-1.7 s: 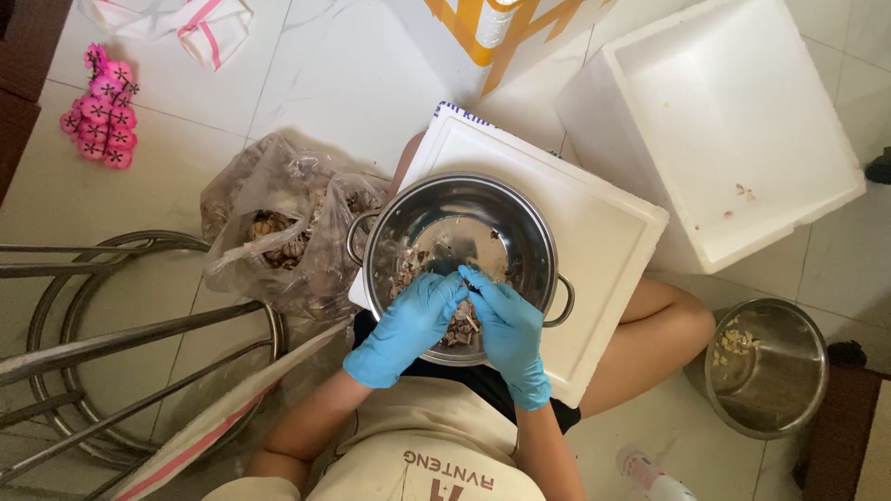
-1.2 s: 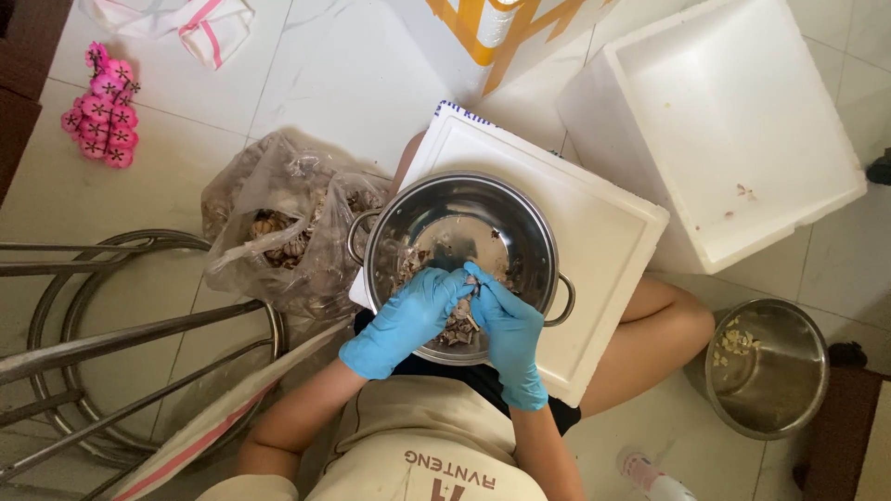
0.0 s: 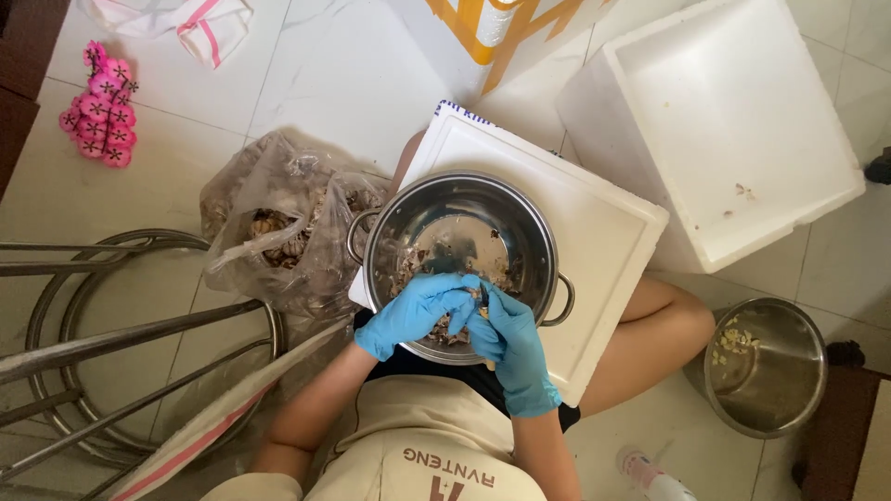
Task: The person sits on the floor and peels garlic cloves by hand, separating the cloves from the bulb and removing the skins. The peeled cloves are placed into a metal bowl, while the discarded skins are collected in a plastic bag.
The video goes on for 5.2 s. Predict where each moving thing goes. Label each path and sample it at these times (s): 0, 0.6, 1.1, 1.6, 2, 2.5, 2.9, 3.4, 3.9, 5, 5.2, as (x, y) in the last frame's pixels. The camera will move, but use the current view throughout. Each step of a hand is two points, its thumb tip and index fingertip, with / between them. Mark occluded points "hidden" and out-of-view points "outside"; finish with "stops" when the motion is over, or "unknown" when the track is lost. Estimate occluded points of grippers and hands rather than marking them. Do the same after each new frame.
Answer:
garlic clove: (473, 292) (475, 281) (470, 282) (458, 275) (466, 279) (460, 285) (459, 289) (466, 273) (457, 263) (470, 265) (471, 267)
small knife: (483, 309) (479, 300) (475, 293) (475, 297) (468, 299) (460, 302) (459, 305) (465, 300) (471, 295) hidden hidden
left hand: (460, 293)/(481, 287) (477, 276)/(469, 289) (468, 271)/(459, 301) (451, 265)/(453, 304) (459, 269)/(459, 289) (464, 285)/(465, 281) (461, 286)/(466, 281) (465, 275)/(467, 273) (449, 254)/(451, 296) (469, 262)/(470, 277) (468, 259)/(471, 266)
right hand: (495, 299)/(470, 291) (480, 286)/(470, 267) (480, 290)/(470, 269) (483, 295)/(469, 279) (468, 306)/(469, 276) (466, 306)/(467, 279) (464, 309)/(465, 281) (474, 293)/(476, 268) (478, 289)/(467, 267) (471, 287)/(479, 259) (474, 283)/(478, 258)

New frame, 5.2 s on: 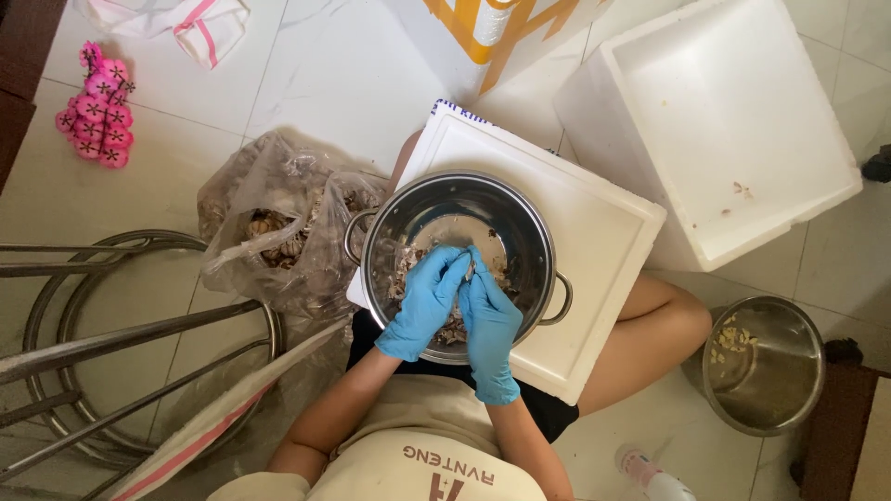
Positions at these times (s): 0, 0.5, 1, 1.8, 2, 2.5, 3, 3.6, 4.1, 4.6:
garlic clove: (469, 264) (458, 256) (470, 261) (471, 284) (471, 286) (470, 287) (472, 286) stops
small knife: hidden (477, 272) (470, 275) (474, 297) stops
left hand: (466, 257)/(469, 264) (453, 244)/(467, 260) (467, 267)/(474, 254) (469, 294)/(467, 266) (465, 296)/(466, 263) (466, 307)/(463, 271) (471, 299)/(469, 269) (474, 290)/(472, 267) stops
right hand: (472, 281)/(476, 256) (476, 284)/(489, 252) (467, 289)/(482, 259) (475, 306)/(484, 275) (477, 310)/(481, 280) (476, 309)/(478, 280) (482, 306)/(482, 281) stops

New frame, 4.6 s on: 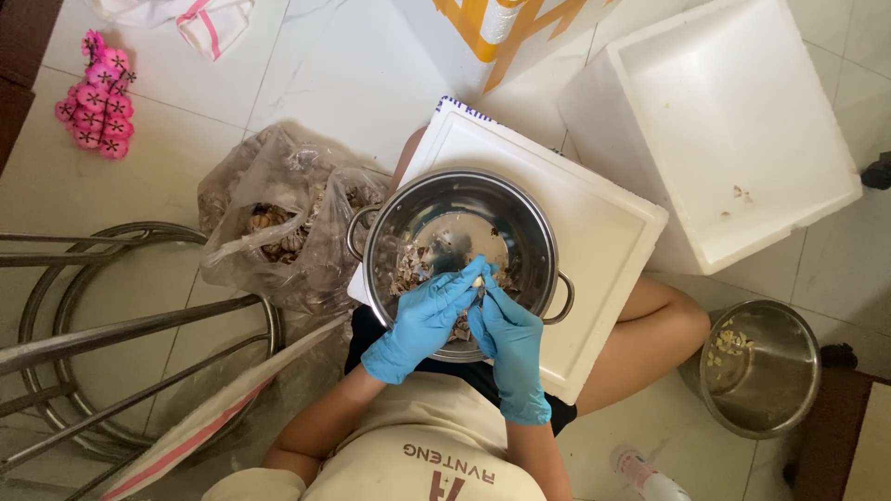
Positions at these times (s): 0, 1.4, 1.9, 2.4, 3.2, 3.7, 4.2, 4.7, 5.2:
garlic clove: (477, 281) (474, 278) (467, 287) (464, 295) stops
small knife: (480, 295) (478, 297) (473, 301) (474, 307) (471, 312) hidden hidden hidden hidden
left hand: (481, 288)/(484, 262) (471, 283)/(470, 260) (448, 285)/(457, 263) (464, 299)/(468, 283) (458, 298)/(457, 291) stops
right hand: (486, 303)/(481, 277) (486, 298)/(476, 272) (481, 307)/(476, 284) (479, 322)/(483, 295) stops

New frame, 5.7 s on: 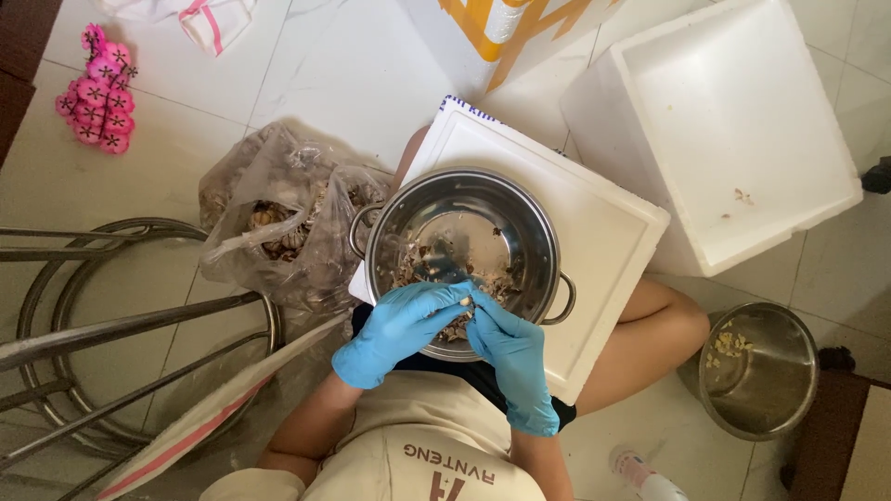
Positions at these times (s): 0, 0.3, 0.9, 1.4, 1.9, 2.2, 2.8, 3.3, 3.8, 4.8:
left hand: (462, 299)/(464, 288) (463, 296)/(465, 286) (462, 300)/(465, 286) (462, 301)/(462, 290) (442, 303)/(459, 279) (466, 300)/(464, 289) (465, 299)/(463, 289) (465, 297)/(461, 284) (469, 298)/(466, 286) (462, 302)/(461, 284)

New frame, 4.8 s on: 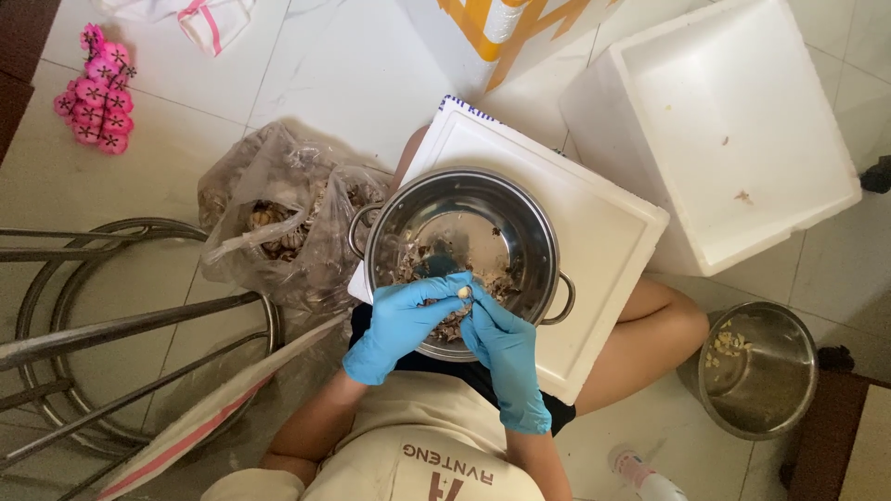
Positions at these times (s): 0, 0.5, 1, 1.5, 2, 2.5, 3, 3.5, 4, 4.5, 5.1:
left hand: (462, 303)/(461, 284) (461, 299)/(460, 288) (464, 300)/(463, 281) (476, 291)/(470, 285) (472, 284)/(474, 291) (470, 296)/(466, 283) (467, 307)/(463, 286) (465, 310)/(460, 289) (459, 305)/(462, 288) (460, 282)/(469, 282) (467, 279)/(477, 285)
right hand: (476, 315)/(473, 290) (473, 317)/(469, 292) (477, 310)/(469, 288) (474, 309)/(484, 280) (481, 308)/(471, 283) (471, 316)/(462, 284) (469, 323)/(457, 296) (464, 331)/(456, 301) (469, 322)/(458, 297) (474, 313)/(465, 292) (477, 305)/(470, 278)

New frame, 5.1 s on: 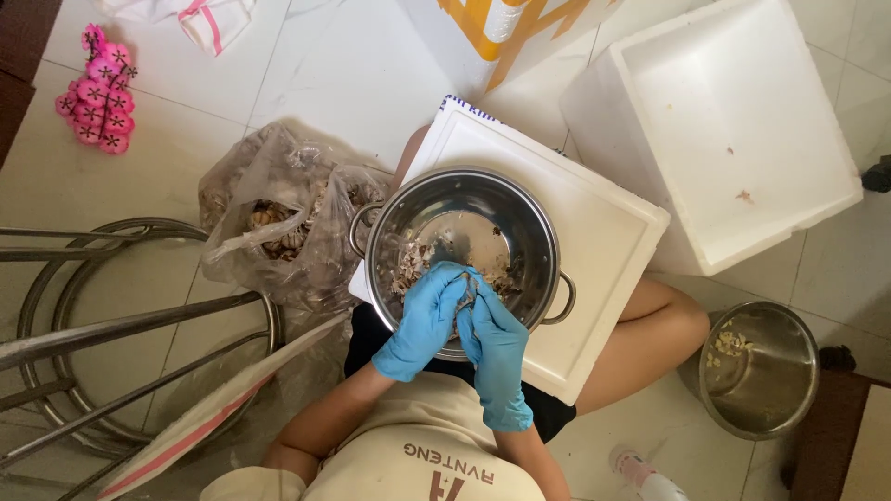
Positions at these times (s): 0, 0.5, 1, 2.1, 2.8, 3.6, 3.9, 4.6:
garlic clove: (465, 278) (462, 285) (459, 287) (459, 287) (473, 296) (463, 290) (460, 309) (464, 324)
small knife: (468, 298) (467, 298) (462, 304) hidden hidden hidden (471, 316) (474, 330)
left hand: (466, 277)/(476, 283) (466, 284)/(473, 281) (465, 288)/(471, 287) (459, 282)/(467, 298) (472, 297)/(477, 296) (467, 301)/(477, 290) (469, 323)/(475, 306) (465, 332)/(469, 319)
right hand: (476, 304)/(469, 277) (470, 308)/(469, 286) (467, 310)/(473, 282) (466, 314)/(475, 272) (483, 309)/(487, 280) (476, 318)/(473, 285) (483, 330)/(474, 299) (478, 339)/(468, 314)

